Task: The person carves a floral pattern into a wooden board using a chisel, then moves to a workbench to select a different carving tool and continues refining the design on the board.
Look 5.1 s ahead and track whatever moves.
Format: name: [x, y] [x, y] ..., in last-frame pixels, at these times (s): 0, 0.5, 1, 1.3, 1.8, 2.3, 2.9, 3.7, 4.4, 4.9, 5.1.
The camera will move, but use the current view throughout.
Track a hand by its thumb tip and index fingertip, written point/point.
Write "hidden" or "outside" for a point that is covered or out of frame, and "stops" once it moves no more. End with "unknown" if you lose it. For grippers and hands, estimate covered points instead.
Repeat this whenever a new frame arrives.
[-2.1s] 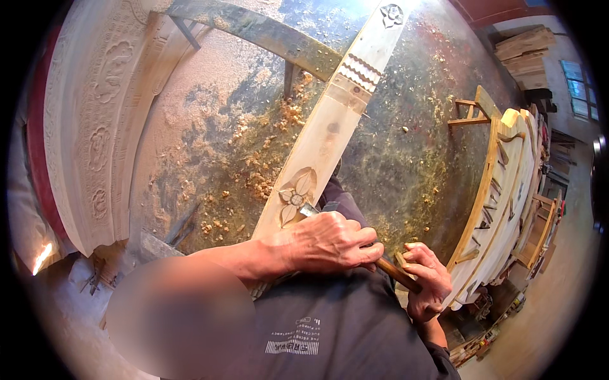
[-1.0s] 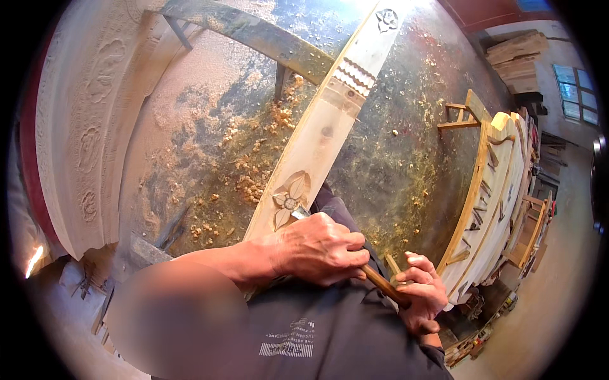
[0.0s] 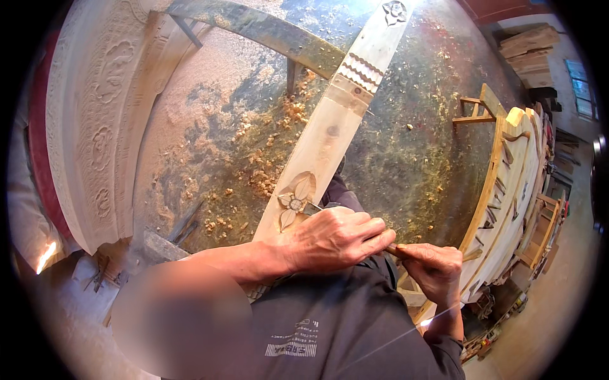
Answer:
wood-handled carving chisel: [369, 237] [378, 226] [380, 226] [386, 221] [356, 256] [353, 272] [336, 279] [332, 279] [351, 284] [369, 251] [371, 241]
left hand: [371, 248]/[391, 232] [372, 233]/[404, 215] [370, 230]/[399, 213] [371, 229]/[402, 209] [352, 261]/[375, 246] [363, 285]/[346, 270] [357, 296]/[334, 274] [362, 291]/[332, 271] [357, 309]/[347, 278] [377, 276]/[380, 245] [376, 260]/[381, 232]
right hand: [403, 258]/[400, 246] [413, 239]/[409, 225] [509, 229]/[447, 207] [501, 233]/[446, 208] [398, 277]/[394, 258] [371, 305]/[373, 290] [337, 304]/[346, 290] [338, 301]/[337, 292] [351, 314]/[358, 286] [400, 264]/[385, 243] [404, 249]/[387, 233]

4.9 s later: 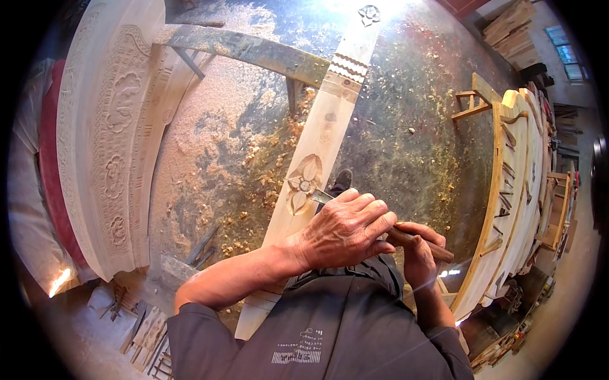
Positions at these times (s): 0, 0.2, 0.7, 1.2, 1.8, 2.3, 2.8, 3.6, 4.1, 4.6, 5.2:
wood-handled carving chisel: [383, 228] [382, 218] [394, 193] [438, 161] [368, 109] [216, 178] [216, 181] [217, 189] [215, 186] stops
left hand: [395, 251]/[392, 218] [391, 236]/[391, 206] [350, 197]/[362, 177] [262, 217]/[253, 203] [313, 275]/[305, 229] [197, 235]/[224, 177] [210, 220]/[234, 179] [246, 219]/[239, 183] [76, 182]/[127, 135] [88, 154]/[165, 131] [73, 147]/[148, 114]
right hand: [415, 236]/[398, 221] [417, 221]/[398, 211] [396, 193]/[392, 181] [424, 151]/[423, 141] [345, 122]/[360, 99] [182, 188]/[168, 156] [190, 188]/[175, 154] [193, 199]/[176, 168] [189, 194]/[173, 163] stops

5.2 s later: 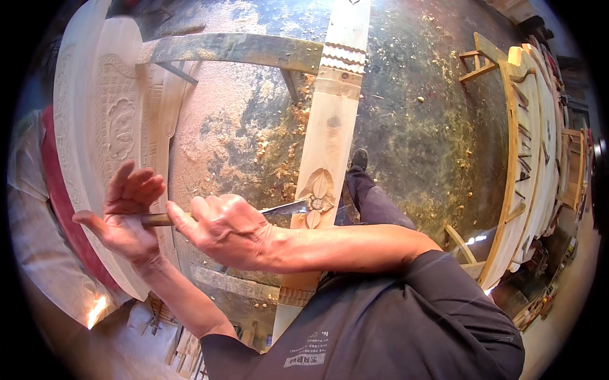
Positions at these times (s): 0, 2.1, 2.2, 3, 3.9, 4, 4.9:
wood-handled carving chisel: [225, 215] [229, 228] [230, 228] [231, 233] [236, 239] [236, 240] [221, 206]
left hand: [75, 219]/[136, 161] [84, 225]/[158, 188] [89, 230]/[162, 195] [92, 252]/[167, 218] [100, 293]/[158, 233] [105, 296]/[162, 231] [235, 267]/[237, 196]
right hand: [199, 228]/[176, 202] [201, 244]/[184, 224] [202, 245]/[186, 226] [200, 251]/[189, 233] [214, 259]/[196, 243] [214, 261]/[197, 247] [195, 221]/[177, 189]

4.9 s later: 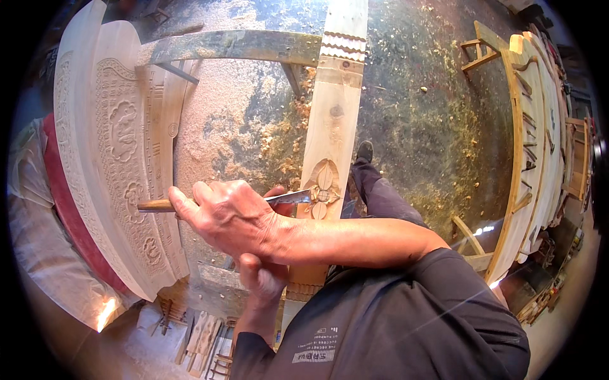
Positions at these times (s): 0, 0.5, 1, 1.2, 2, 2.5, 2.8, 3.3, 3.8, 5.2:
wood-handled carving chisel: [225, 202] [225, 200] [226, 191] [229, 189] [225, 194] [224, 194] [229, 189] [233, 186] [231, 184] [300, 277]
left hand: [239, 263]/[240, 191] [267, 252]/[251, 192] [261, 230]/[249, 183] [261, 226]/[248, 184] [255, 232]/[247, 190] [261, 235]/[244, 188] [263, 224]/[246, 186] [266, 220]/[257, 184] [291, 235]/[253, 191] [251, 343]/[270, 280]
right hand: [199, 218]/[180, 187] [199, 210]/[179, 181] [203, 200]/[183, 169] [205, 205]/[186, 168] [202, 207]/[182, 175] [200, 206]/[181, 175] [206, 199]/[189, 171] [209, 196]/[195, 169] [206, 188]/[193, 165] [292, 311]/[293, 295]

